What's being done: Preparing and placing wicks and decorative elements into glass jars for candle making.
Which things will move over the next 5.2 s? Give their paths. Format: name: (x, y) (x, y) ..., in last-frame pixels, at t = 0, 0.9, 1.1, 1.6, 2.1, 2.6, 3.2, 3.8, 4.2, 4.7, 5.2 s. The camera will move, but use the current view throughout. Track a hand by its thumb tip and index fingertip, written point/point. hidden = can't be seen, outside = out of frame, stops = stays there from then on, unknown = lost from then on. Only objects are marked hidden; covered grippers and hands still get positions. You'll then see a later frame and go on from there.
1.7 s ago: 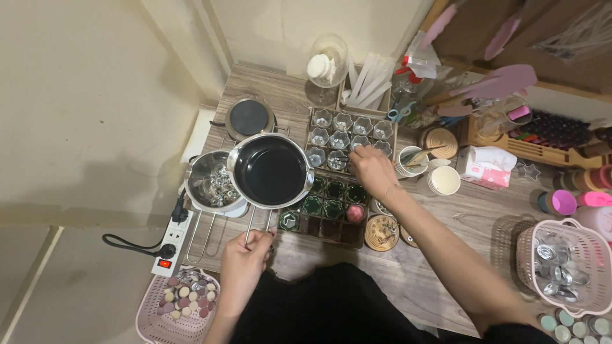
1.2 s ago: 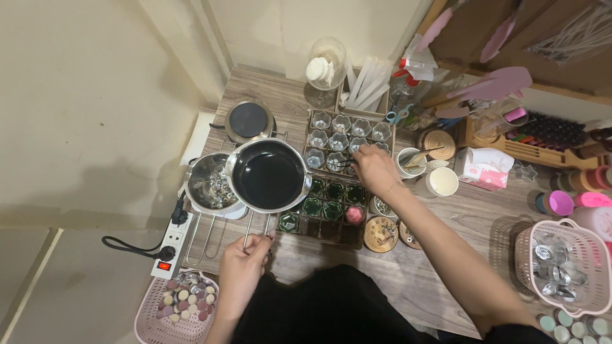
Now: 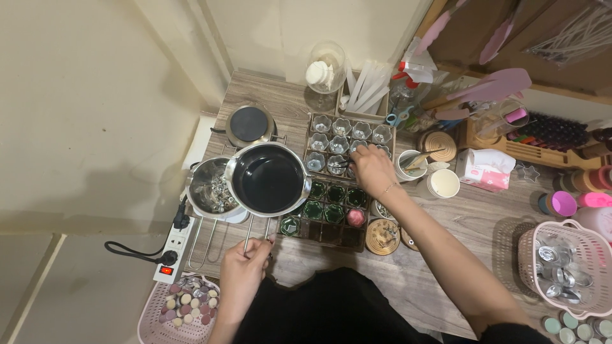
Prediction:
steel melting pot of dark wax: (267, 179) (270, 178) (273, 176) (299, 177) (308, 184) (313, 185) (303, 187) (317, 189) (319, 191) (317, 192) (302, 181)
black tweezers: (347, 162) (350, 165) (366, 162) (403, 206) (401, 202) (399, 208) (392, 202) (414, 196) (353, 203) (354, 202) (381, 166)
small wick with metal tab: hidden hidden hidden hidden hidden hidden hidden (388, 185) (334, 199) (334, 197) (362, 161)
left hand: (268, 242)/(271, 259) (268, 241)/(272, 256) (270, 242)/(272, 257) (288, 241)/(289, 257) (297, 248)/(296, 265) (301, 248)/(298, 267) (292, 249)/(293, 266) (304, 252)/(303, 268) (307, 253)/(302, 272) (308, 252)/(300, 274) (294, 241)/(294, 255)
right hand: (352, 167)/(353, 159) (354, 168)/(358, 161) (368, 166)/(374, 160) (407, 211)/(413, 211) (403, 205)/(407, 204) (404, 211)/(407, 209) (394, 204)/(397, 204) (421, 206)/(424, 197) (363, 219)/(358, 202) (360, 211)/(360, 201) (386, 174)/(389, 167)

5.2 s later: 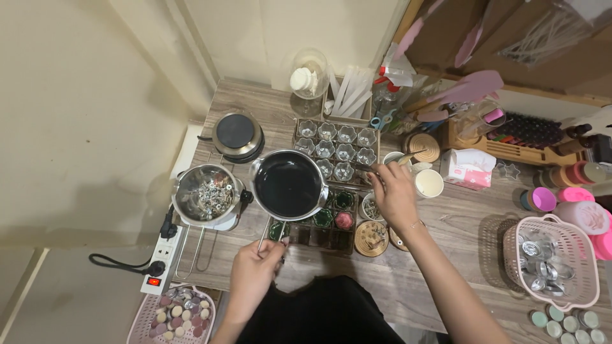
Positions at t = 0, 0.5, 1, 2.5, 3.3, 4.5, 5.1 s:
black tweezers: (365, 168) (355, 171) (355, 173) (352, 173) (386, 210) (384, 205) (380, 204)
right hand: (371, 176)/(373, 169) (358, 180)/(357, 174) (357, 179)/(359, 174) (357, 178)/(357, 171) (390, 214)/(398, 212) (389, 208)/(396, 210) (384, 205)/(388, 207)

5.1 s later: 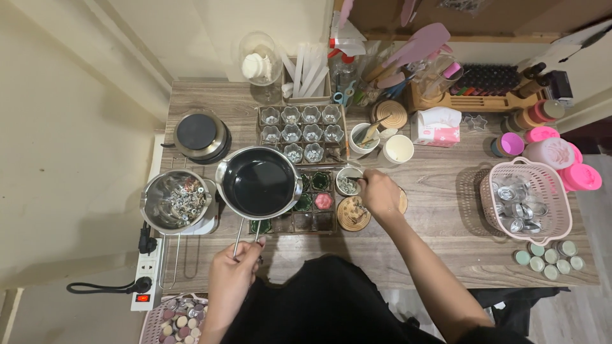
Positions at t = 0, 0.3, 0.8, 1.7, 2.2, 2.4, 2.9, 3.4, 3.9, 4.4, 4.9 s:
steel melting pot of dark wax: (259, 183) (266, 183) (266, 184) (266, 184) (266, 184) (267, 184) (267, 184) (262, 175) (262, 162) (245, 162) (243, 164)
black tweezers: (356, 179) (360, 173) (359, 183) (357, 180) (358, 178) (359, 176) (298, 180) (294, 166) (323, 123) (342, 133) (344, 137)
small wick with metal tab: hidden hidden hidden hidden hidden hidden (280, 186) (277, 172) (303, 127) (331, 136) (334, 139)
left hand: (259, 245)/(260, 263) (265, 247)/(267, 261) (265, 248)/(266, 265) (265, 246)/(264, 265) (264, 247)/(265, 264) (265, 247)/(268, 261) (267, 245)/(270, 260) (265, 236)/(266, 253) (268, 217)/(264, 239) (251, 222)/(252, 237) (251, 220)/(250, 241)
right hand: (360, 180)/(365, 180) (366, 180)/(370, 176) (363, 187)/(369, 184) (361, 182)/(369, 181) (359, 178)/(366, 180) (364, 177)/(369, 179) (303, 185)/(305, 176) (301, 170)/(304, 162) (326, 127)/(331, 120) (347, 135)/(352, 135) (347, 139)/(351, 138)

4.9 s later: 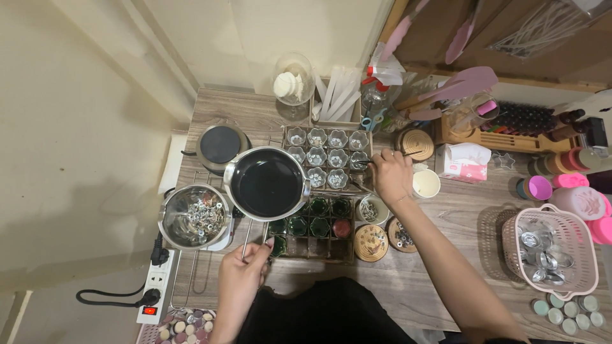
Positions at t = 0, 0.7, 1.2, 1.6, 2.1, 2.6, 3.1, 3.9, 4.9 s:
steel melting pot of dark wax: (267, 183) (267, 183) (284, 187) (285, 193) (285, 193) (286, 194) (285, 194) (300, 202) (297, 203)
black tweezers: (367, 161) (409, 172) (377, 205) (372, 205) (376, 205) (378, 205) (371, 205) (340, 204) (329, 206)
left hand: (269, 242)/(267, 264) (265, 247)/(266, 261) (277, 252)/(275, 270) (278, 258)/(280, 271) (278, 259)/(278, 275) (280, 259)/(280, 274) (278, 260)/(279, 275) (292, 267)/(290, 284) (294, 266)/(288, 288)
right hand: (370, 164)/(375, 163) (401, 172)/(402, 176) (377, 209)/(383, 205) (372, 206)/(378, 204) (379, 206)/(384, 211) (378, 210)/(386, 205) (372, 209)/(377, 207) (344, 210)/(350, 205) (333, 211)/(340, 208)

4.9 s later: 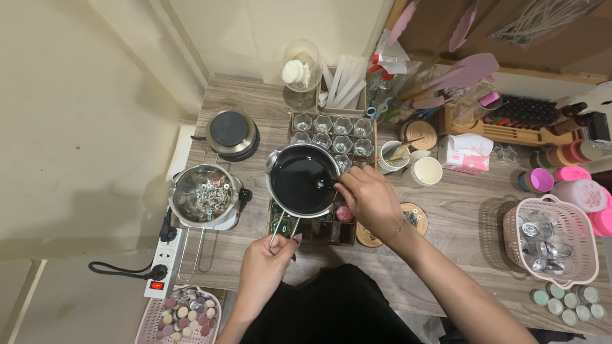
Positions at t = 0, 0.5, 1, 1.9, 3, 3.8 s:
steel melting pot of dark wax: (303, 180) (302, 179) (289, 170) (282, 167) (290, 165) (291, 171)
black tweezers: (334, 183) (336, 172) (357, 142) (350, 144) (378, 193) (384, 191)
small wick with metal tab: (319, 183) (323, 173) (342, 144) stops
left hand: (298, 239)/(291, 259) (295, 239)/(290, 257) (283, 229)/(281, 246) (279, 227)/(274, 246) (281, 228)/(276, 246) (280, 233)/(277, 252)
right hand: (337, 187)/(344, 185) (342, 176)/(351, 175) (358, 145)/(363, 145) (351, 148)/(357, 145) (380, 198)/(385, 195) (389, 194)/(392, 194)

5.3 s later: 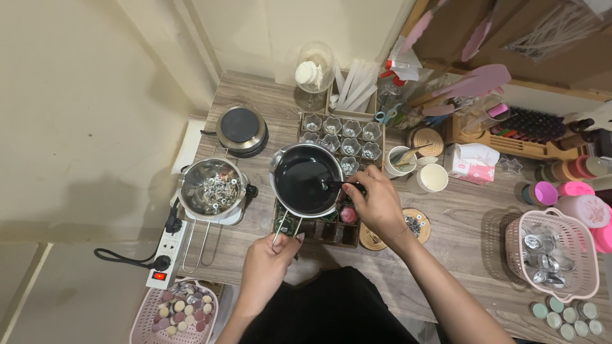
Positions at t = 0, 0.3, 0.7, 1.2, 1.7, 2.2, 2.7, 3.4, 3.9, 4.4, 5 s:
steel melting pot of dark wax: (307, 180) (303, 177) (289, 164) (271, 162) (272, 162) (270, 163) (270, 164) (270, 164) (270, 163) (286, 159) (289, 168)
black tweezers: (343, 184) (345, 174) (360, 140) (335, 143) (335, 144) (332, 144) (332, 142) (332, 143) (374, 140) (389, 196) (385, 192)
small wick with metal tab: (323, 184) (322, 174) (339, 135) (324, 143) (325, 146) (324, 145) (325, 144) (325, 145) hidden hidden hidden
left hand: (299, 239)/(293, 259) (296, 234)/(291, 255) (284, 223)/(281, 241) (271, 218)/(265, 240) (269, 220)/(265, 238) (268, 218)/(265, 238) (267, 220)/(265, 240) (267, 220)/(266, 239) (265, 222)/(264, 238) (276, 221)/(274, 235) (278, 232)/(280, 243)
right hand: (346, 187)/(350, 183) (348, 176)/(352, 174) (363, 144)/(368, 142) (340, 146)/(345, 145) (338, 146)/(343, 144) (335, 145)/(342, 141) (335, 145)/(340, 138) (335, 146)/(338, 142) (377, 144)/(381, 143) (390, 200)/(398, 203) (384, 195)/(394, 194)

